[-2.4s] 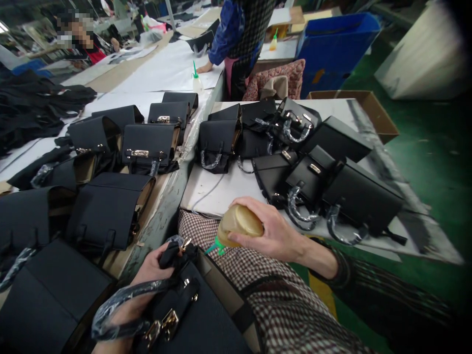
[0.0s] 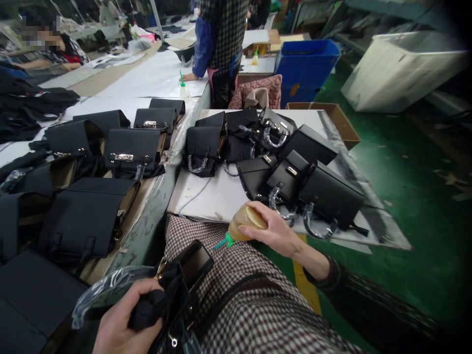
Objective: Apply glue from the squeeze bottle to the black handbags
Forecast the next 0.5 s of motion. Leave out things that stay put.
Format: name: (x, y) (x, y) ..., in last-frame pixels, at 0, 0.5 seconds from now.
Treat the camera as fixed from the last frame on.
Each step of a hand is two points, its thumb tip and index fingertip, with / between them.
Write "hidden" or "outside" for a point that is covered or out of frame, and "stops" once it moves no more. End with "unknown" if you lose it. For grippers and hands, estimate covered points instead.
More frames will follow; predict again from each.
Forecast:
glue squeeze bottle with green nozzle: (245, 222) (223, 225)
left hand: (153, 306)/(158, 295) (156, 316)/(161, 308)
right hand: (240, 229)/(241, 212) (216, 233)/(220, 218)

